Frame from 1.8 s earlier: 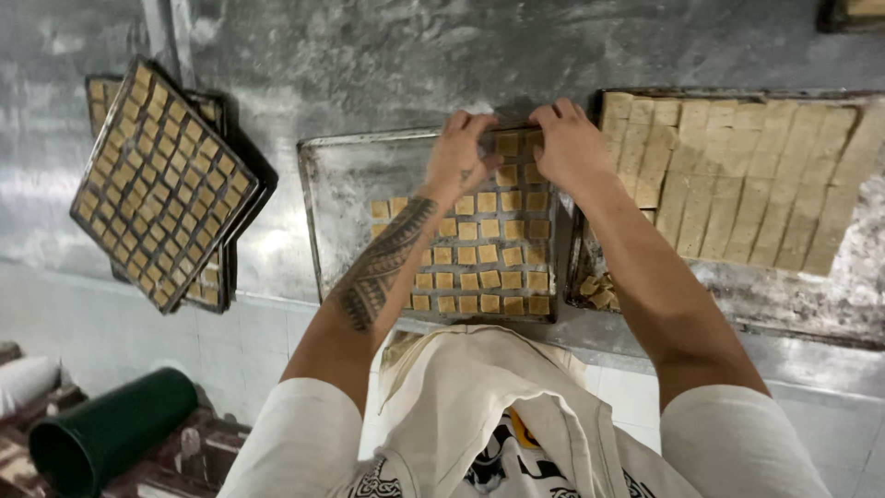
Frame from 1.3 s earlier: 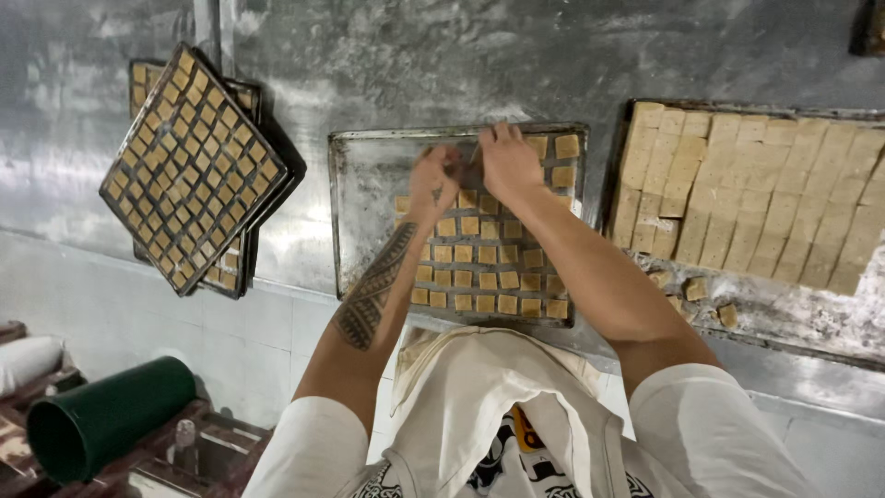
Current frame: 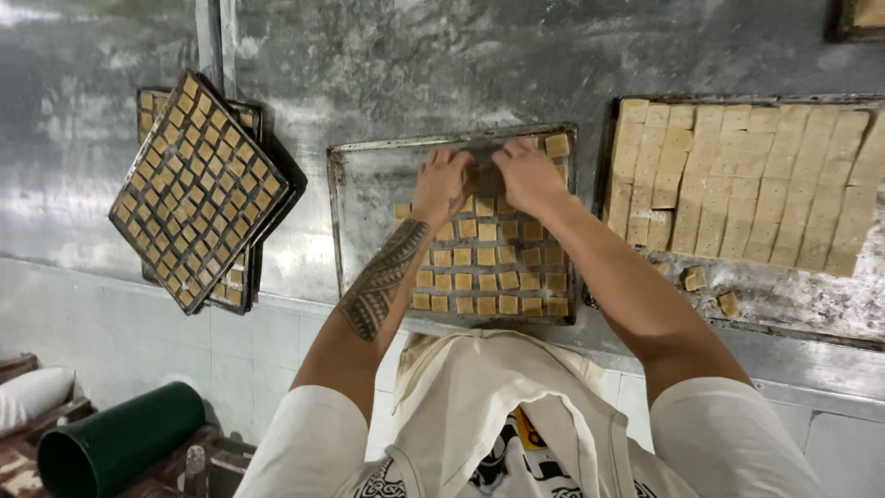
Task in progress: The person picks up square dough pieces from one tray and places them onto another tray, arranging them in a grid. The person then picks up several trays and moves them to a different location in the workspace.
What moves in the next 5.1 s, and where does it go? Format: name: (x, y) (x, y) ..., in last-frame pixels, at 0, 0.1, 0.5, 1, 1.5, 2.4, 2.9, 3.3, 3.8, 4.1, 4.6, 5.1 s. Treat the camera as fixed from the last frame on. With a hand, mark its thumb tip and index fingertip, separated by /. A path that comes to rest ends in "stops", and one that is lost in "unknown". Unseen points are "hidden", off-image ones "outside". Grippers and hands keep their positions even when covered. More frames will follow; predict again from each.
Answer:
stack of dough squares: hidden hidden hidden hidden (831, 253) (834, 248) (838, 251) (841, 256) (851, 267) (852, 227) (441, 153) (391, 160)
left hand: (470, 184)/(470, 158) (470, 185)/(474, 159) (475, 189)/(474, 167) (399, 218)/(387, 205) (430, 224)/(410, 186) (449, 229)/(449, 212) (459, 234)/(458, 220) (461, 239)/(461, 226) (458, 237)/(459, 226) (418, 246)/(417, 231) (356, 228)/(355, 215) (369, 169)/(365, 144)
right hand: (517, 180)/(501, 159) (517, 181)/(497, 159) (510, 181)/(510, 152) (884, 248)/outside (836, 245)/(858, 246) (837, 232)/(845, 242) (844, 231)/(850, 240) (841, 234)/(846, 241) (871, 263)/(884, 260) (867, 217)/(876, 211) (430, 157)/(436, 140) (405, 159)/(400, 147)

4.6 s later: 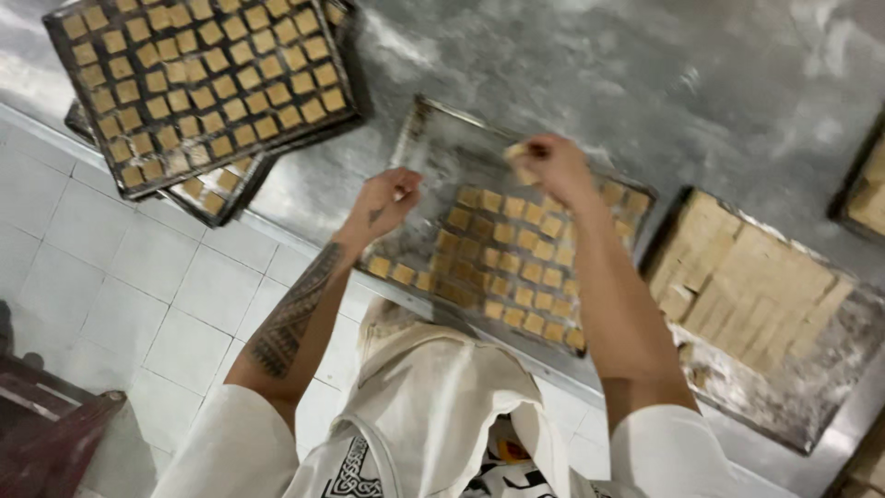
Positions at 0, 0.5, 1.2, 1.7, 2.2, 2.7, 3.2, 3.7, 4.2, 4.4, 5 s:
stack of dough squares: (523, 160) (466, 142) (460, 149) (461, 146) (461, 146) (461, 146) (468, 148) (464, 150) (457, 148) stops
square dough piece: hidden hidden (464, 160) (417, 250) stops
square dough piece: hidden hidden hidden hidden hidden hidden hidden hidden hidden (440, 150) (400, 217)
square dough piece: hidden hidden hidden hidden hidden hidden hidden hidden (483, 180) (479, 190) (427, 223)
left hand: (415, 194)/(417, 180) (449, 142)/(456, 114) (442, 145)/(436, 139) (388, 256)/(398, 233) (389, 252)/(398, 225) (367, 208)/(368, 190) (450, 144)/(469, 118) (453, 143)/(464, 131) (456, 139)/(467, 131) (440, 155)/(438, 155) (391, 226)/(403, 202)
right hand: (519, 160)/(525, 146) (481, 148)/(479, 134) (469, 167)/(478, 158) (420, 262)/(423, 242) (424, 262)/(427, 231) (453, 238)/(458, 220) (477, 163)/(487, 141) (482, 158)/(487, 147) (483, 184)/(497, 183) (478, 194)/(489, 191) (433, 236)/(435, 210)

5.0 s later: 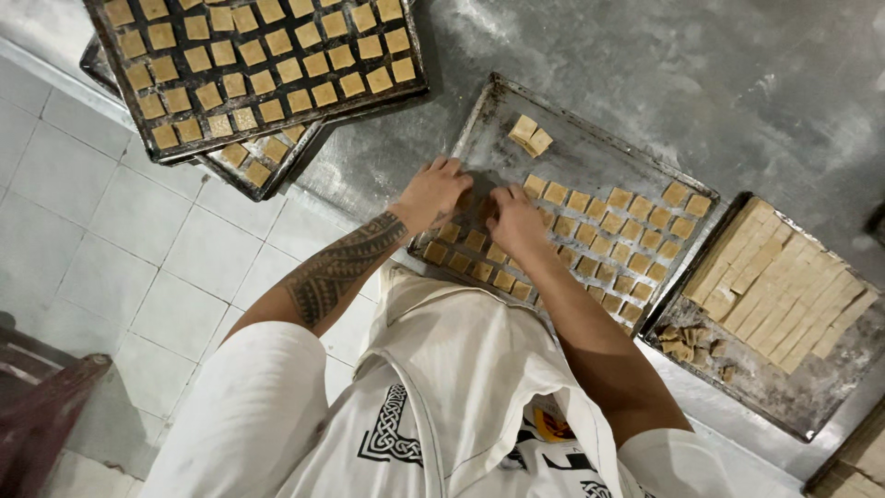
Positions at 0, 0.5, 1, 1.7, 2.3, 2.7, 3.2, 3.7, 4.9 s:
square dough piece: hidden hidden hidden (488, 157) (481, 161) (477, 171) (472, 183) (473, 190) (473, 190)
square dough piece: hidden hidden hidden (541, 137) (549, 134) (505, 182) (499, 185) stops
left hand: (450, 210)/(464, 186) (506, 147)/(518, 124) (516, 127)/(530, 113) (490, 153)/(484, 145) (475, 157)/(472, 151) (482, 173)/(485, 168) (468, 187)/(477, 160) (511, 127)/(530, 112) (475, 160)/(493, 137)
right hand: (491, 223)/(495, 196) (548, 154)/(560, 136) (550, 150)/(556, 131) (544, 141)/(551, 139) (567, 130)/(569, 135) (512, 177)/(514, 176) (498, 198)/(509, 176) (547, 145)/(553, 127) (521, 175)/(534, 156)

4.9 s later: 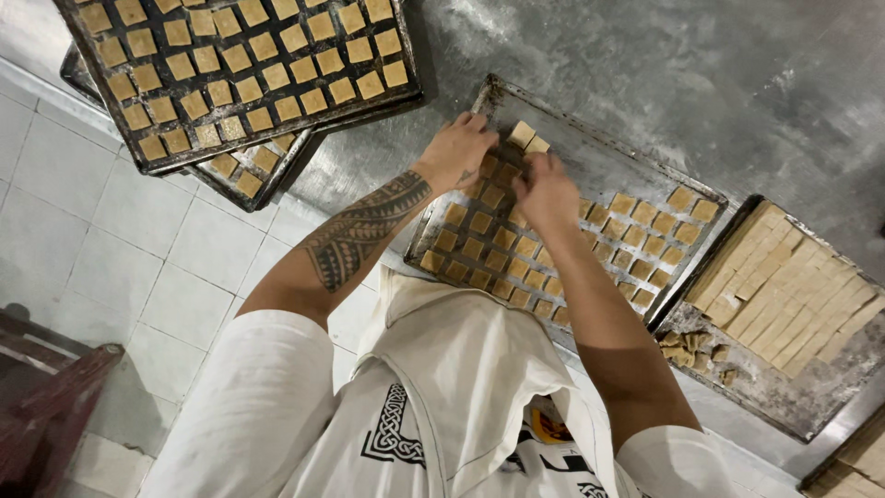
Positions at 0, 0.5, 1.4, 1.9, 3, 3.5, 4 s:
square dough piece: hidden hidden (556, 144) (572, 172) hidden hidden hidden
square dough piece: hidden hidden (612, 150) (603, 188) hidden hidden hidden
left hand: (471, 166)/(490, 142) (507, 131)/(526, 116) (555, 141)/(553, 136) (565, 174)/(578, 156) (508, 121)/(518, 107) (533, 135)/(530, 132) (533, 152)/(550, 136)
right hand: (518, 182)/(532, 162) (547, 150)/(555, 123) (609, 150)/(616, 140) (600, 200)/(606, 178) (544, 145)/(550, 132) (574, 172)/(584, 163) (565, 180)/(577, 156)

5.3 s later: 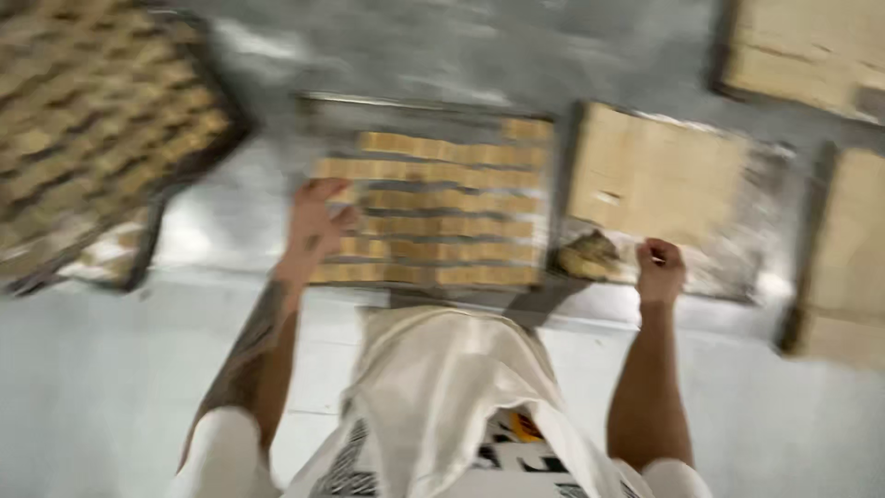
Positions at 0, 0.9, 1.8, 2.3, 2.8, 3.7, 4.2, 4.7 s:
stack of dough squares: hidden (697, 208) (696, 204) (718, 220) (714, 237) (456, 123) (466, 116) (453, 116)
left hand: (351, 206)/(345, 184) (490, 261)/(480, 244) (437, 239)/(438, 232) (428, 273)/(422, 257) (350, 243)/(350, 231) (410, 133)/(407, 122) (445, 127)/(452, 116) (326, 136)/(319, 129)
right hand: (644, 247)/(651, 244) (694, 198)/(694, 205) (693, 192)/(692, 201) (715, 222)/(721, 223) (705, 228)/(703, 231) (457, 129)/(461, 117) (483, 121)/(479, 107) (380, 147)/(384, 138)

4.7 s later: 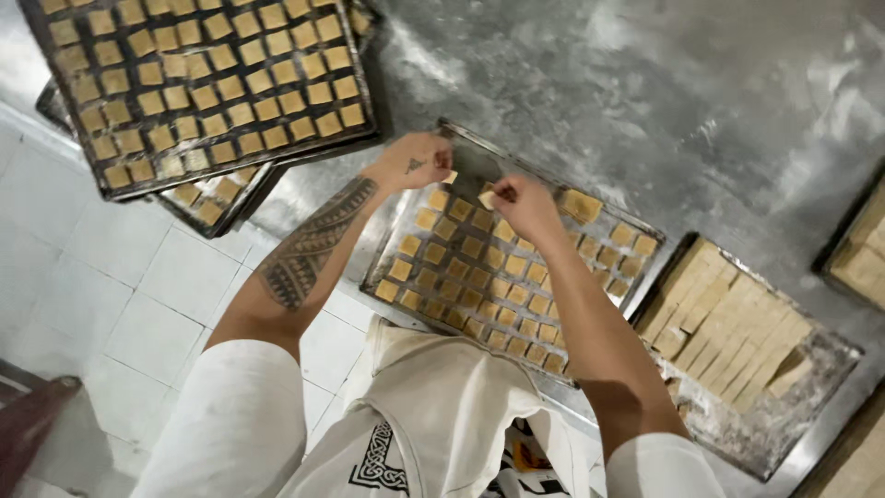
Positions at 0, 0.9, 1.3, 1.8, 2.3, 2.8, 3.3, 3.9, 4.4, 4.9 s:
square dough piece: (487, 199) (470, 183) (470, 183) (470, 183) hidden hidden hidden hidden hidden hidden
square dough piece: hidden hidden hidden hidden (501, 156) (458, 155) (446, 147) stops
square dough piece: hidden hidden hidden hidden (548, 182) (517, 167) (471, 156) stops
left hand: (452, 169)/(447, 159) (441, 168)/(451, 142) (537, 206)/(557, 184) (560, 208)/(577, 190) (511, 171)/(521, 146) (460, 157)/(453, 154) (434, 144)/(446, 128) (552, 200)/(563, 186) (557, 209)/(574, 193) (544, 189)/(540, 187)
right hand: (494, 197)/(500, 189) (522, 184)/(535, 166) (596, 222)/(605, 210) (594, 219)/(602, 201) (550, 191)/(558, 186) (513, 167)/(519, 162) (476, 168)/(476, 143) (589, 216)/(596, 196) (593, 220)/(598, 208) (585, 218)/(596, 215)

